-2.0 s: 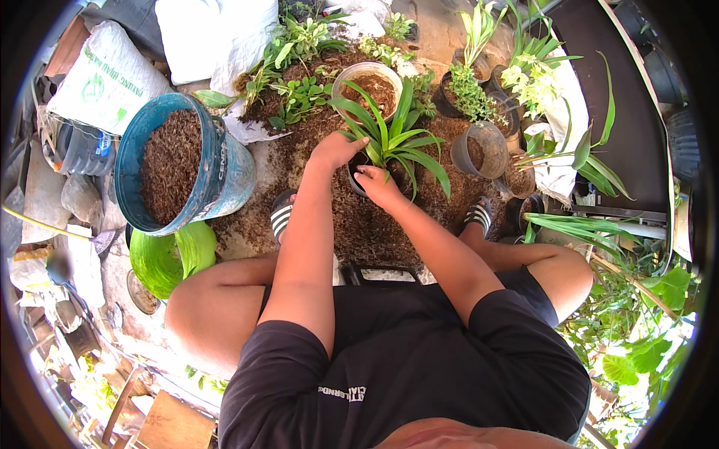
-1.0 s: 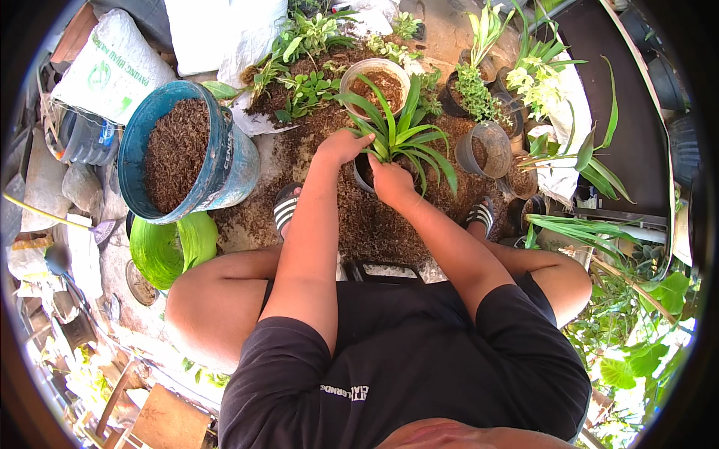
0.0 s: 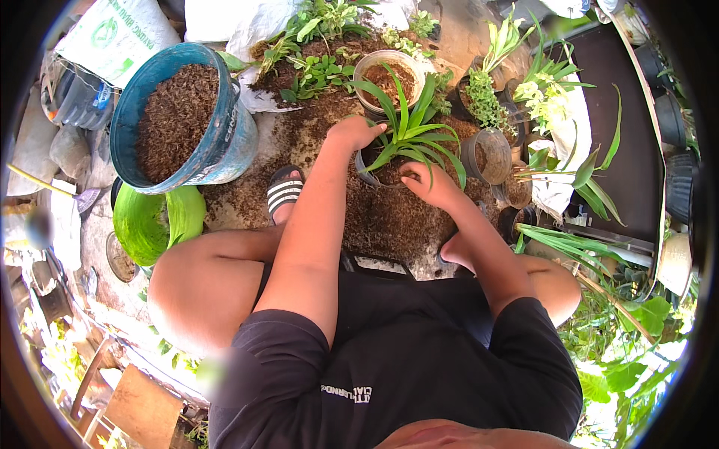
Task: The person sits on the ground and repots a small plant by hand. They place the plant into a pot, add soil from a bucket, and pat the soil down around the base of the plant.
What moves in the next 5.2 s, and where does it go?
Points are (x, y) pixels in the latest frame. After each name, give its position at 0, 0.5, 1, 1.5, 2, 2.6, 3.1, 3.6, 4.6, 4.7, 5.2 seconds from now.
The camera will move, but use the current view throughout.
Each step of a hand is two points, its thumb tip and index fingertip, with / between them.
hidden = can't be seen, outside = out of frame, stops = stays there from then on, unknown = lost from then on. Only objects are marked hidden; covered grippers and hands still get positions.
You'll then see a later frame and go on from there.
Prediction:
left hand: (385, 127)/(371, 136) (382, 130)/(368, 137) (382, 128)/(371, 134) (362, 141)/(359, 132) (344, 133)/(342, 130) (353, 129)/(347, 124) (416, 151)/(424, 120) (401, 136)/(401, 122) (487, 269)/(470, 261) (462, 285)/(451, 264) (492, 292)/(489, 262)
right hand: (403, 182)/(404, 176) (376, 165)/(377, 143) (384, 176)/(389, 175) (382, 199)/(376, 191) (391, 215)/(412, 185) (385, 212)/(377, 197) (426, 177)/(425, 167) (400, 154)/(404, 142) (479, 215)/(479, 191) (490, 208)/(495, 185) (510, 198)/(509, 166)

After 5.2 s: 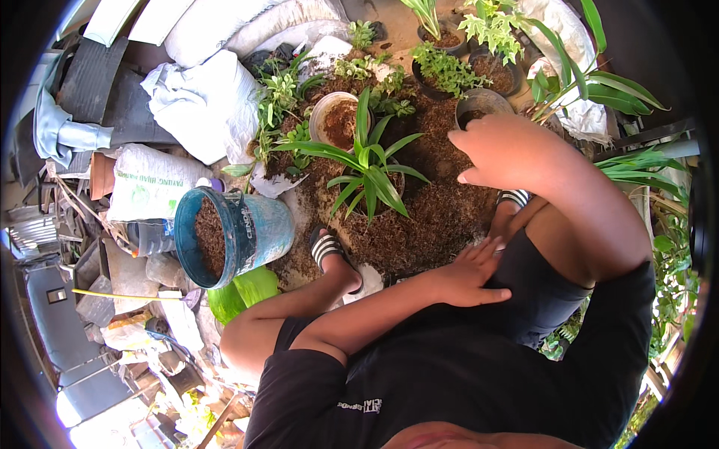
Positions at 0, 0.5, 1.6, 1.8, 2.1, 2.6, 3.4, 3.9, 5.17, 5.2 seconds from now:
left hand: (506, 289)/(505, 251) (506, 261)/(502, 255) (464, 275)/(489, 277) (468, 277)/(492, 277) (484, 281)/(496, 272) (455, 253)/(448, 231) (413, 194)/(408, 175) (402, 185)/(389, 158) (348, 157)/(350, 151) (347, 157)/(350, 151)
right hand: (473, 179)/(461, 141) (454, 197)/(438, 171) (413, 236)/(384, 177) (413, 235)/(382, 171) (423, 219)/(388, 173) (447, 151)/(434, 118) (465, 166)/(465, 149) (468, 167)/(471, 147) (467, 176)/(471, 157) (465, 177)/(469, 156)

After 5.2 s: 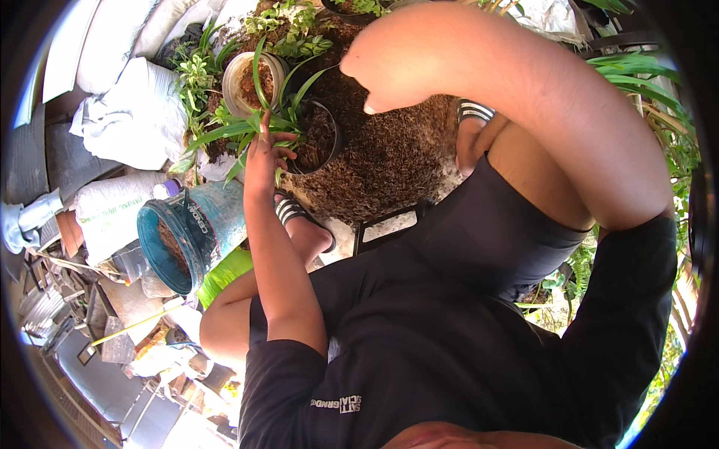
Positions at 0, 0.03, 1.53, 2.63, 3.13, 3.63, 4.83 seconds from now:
left hand: (262, 122)/(269, 113) (261, 123)/(269, 113) (295, 118)/(311, 123) (300, 133)/(303, 112) (302, 128)/(296, 103) (298, 123)/(293, 108) (296, 121)/(295, 105)
right hand: (386, 107)/(391, 80) (387, 108)/(390, 80) (319, 172)/(333, 150) (321, 109)/(313, 101) (312, 110)/(309, 103) (329, 194)/(318, 158) (340, 138)/(345, 134)

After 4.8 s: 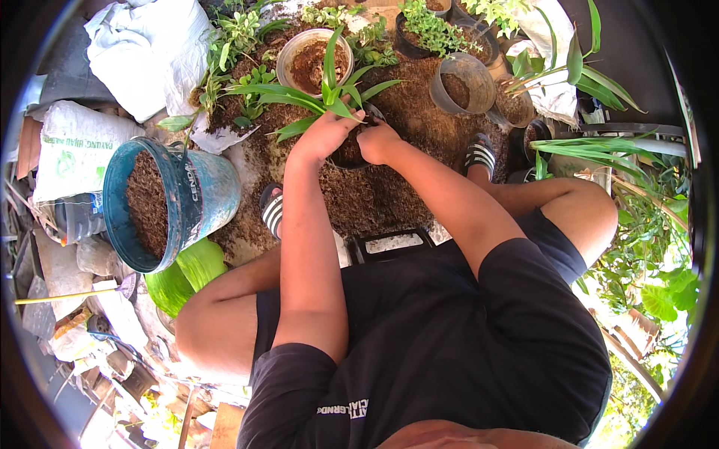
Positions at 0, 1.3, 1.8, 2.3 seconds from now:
left hand: (365, 111)/(352, 99) (356, 113)/(344, 102) (360, 114)/(353, 108) (354, 114)/(356, 116)
right hand: (367, 148)/(369, 146) (359, 157)/(358, 149) (357, 155)/(358, 147) (366, 120)/(372, 117)

